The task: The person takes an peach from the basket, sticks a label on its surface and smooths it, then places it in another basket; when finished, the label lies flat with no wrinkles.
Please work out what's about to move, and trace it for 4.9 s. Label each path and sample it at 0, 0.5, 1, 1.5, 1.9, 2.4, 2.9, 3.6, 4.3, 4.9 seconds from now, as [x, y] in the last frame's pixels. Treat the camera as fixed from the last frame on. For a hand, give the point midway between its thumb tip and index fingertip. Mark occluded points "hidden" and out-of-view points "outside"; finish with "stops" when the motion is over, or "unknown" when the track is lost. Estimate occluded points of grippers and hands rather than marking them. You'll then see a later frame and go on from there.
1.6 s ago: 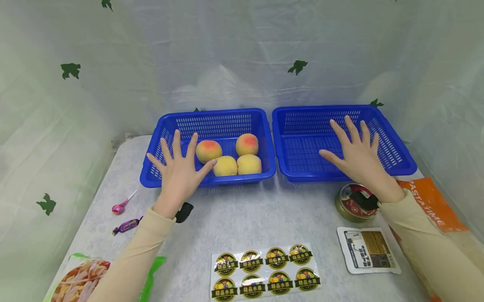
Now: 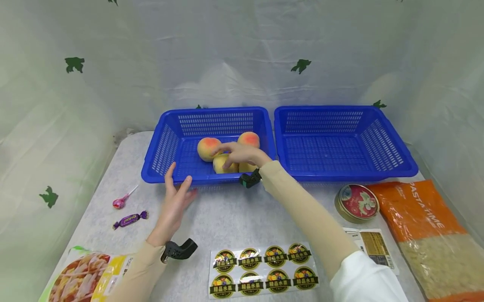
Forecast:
yellow peach: [225, 164] [224, 165] [224, 152] [253, 173] [264, 206] [270, 213] stops
round black and gold label: [299, 253] [299, 253] [299, 253] [299, 253] [299, 253] [299, 253] [299, 253] [299, 253] [296, 252] [281, 223]
left hand: [174, 170] [175, 171] [175, 171] [175, 171] [176, 171] [176, 171] [184, 174] [275, 279] [273, 278] [271, 262]
right hand: [211, 162] [212, 163] [214, 146] [245, 167] [255, 200] [257, 210] [265, 207] [286, 238] [286, 247] [273, 214]

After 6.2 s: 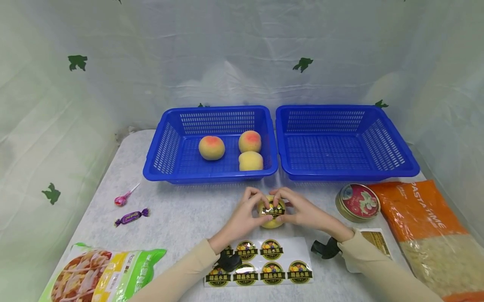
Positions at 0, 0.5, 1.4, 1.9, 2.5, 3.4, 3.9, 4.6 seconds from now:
right hand: [269, 213] [269, 206] [269, 201] [270, 205] [270, 209] [271, 202] [272, 211] [292, 194]

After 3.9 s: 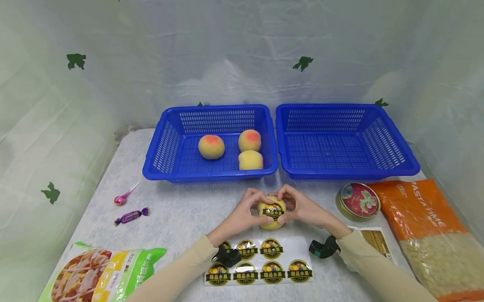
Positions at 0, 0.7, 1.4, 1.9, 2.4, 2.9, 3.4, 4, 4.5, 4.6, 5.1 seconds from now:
yellow peach: [271, 213] [272, 213] [294, 175] [307, 143] [309, 150] [304, 160] stops
round black and gold label: [273, 211] [273, 212] [293, 171] [308, 139] [312, 146] [309, 159] [303, 160] stops
left hand: [265, 212] [271, 213] [291, 173] [306, 140] [310, 148] [306, 158] [295, 123] [213, 160] [195, 176] [190, 174] [185, 169]
right hand: [272, 210] [292, 193] [374, 170] [376, 171] [375, 171] [375, 171] [376, 172] [347, 155] [267, 144] [254, 146] [231, 158]

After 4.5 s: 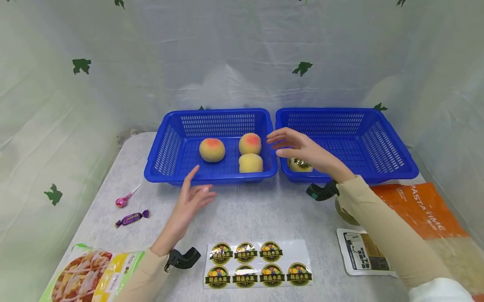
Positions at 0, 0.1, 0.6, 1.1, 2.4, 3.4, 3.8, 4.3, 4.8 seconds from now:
yellow peach: [251, 164] [251, 164] [250, 164] [244, 164] [260, 185] [266, 214] stops
left hand: [196, 177] [191, 175] [186, 170] [187, 171] [187, 171] [195, 175] [246, 253] [253, 278] [253, 274]
right hand: [266, 145] [254, 147] [232, 160] [232, 164] [254, 179] [261, 209] [270, 222] [266, 253] [266, 254]

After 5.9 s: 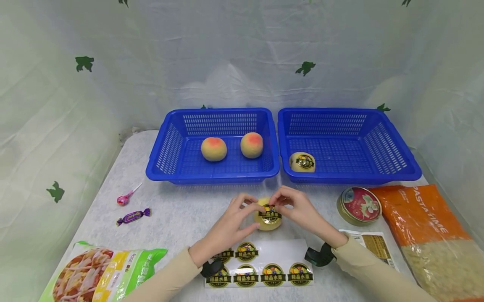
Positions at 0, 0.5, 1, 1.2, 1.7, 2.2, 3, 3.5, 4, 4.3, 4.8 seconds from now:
left hand: [257, 219] [261, 213] [261, 212] [260, 210] [259, 207] [258, 204] [262, 210] [261, 210] [258, 205] stops

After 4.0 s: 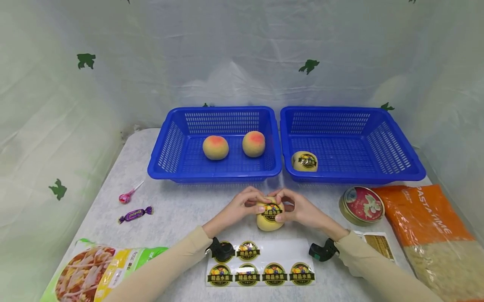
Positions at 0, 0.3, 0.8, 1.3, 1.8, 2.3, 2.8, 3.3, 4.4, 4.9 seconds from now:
yellow peach: [270, 215] [270, 214] [270, 215] [271, 215] [270, 215] [271, 215] [308, 187] [331, 149] [332, 163] [330, 163]
round black and gold label: [271, 211] [271, 212] [272, 212] [273, 212] [271, 213] [272, 212] [308, 186] [332, 144] [337, 165] [334, 160]
left hand: [260, 205] [261, 204] [261, 204] [262, 203] [263, 201] [271, 215] [305, 190] [330, 147] [329, 159] [321, 145]
right hand: [270, 211] [271, 209] [271, 206] [273, 205] [283, 199] [351, 183] [380, 176] stops

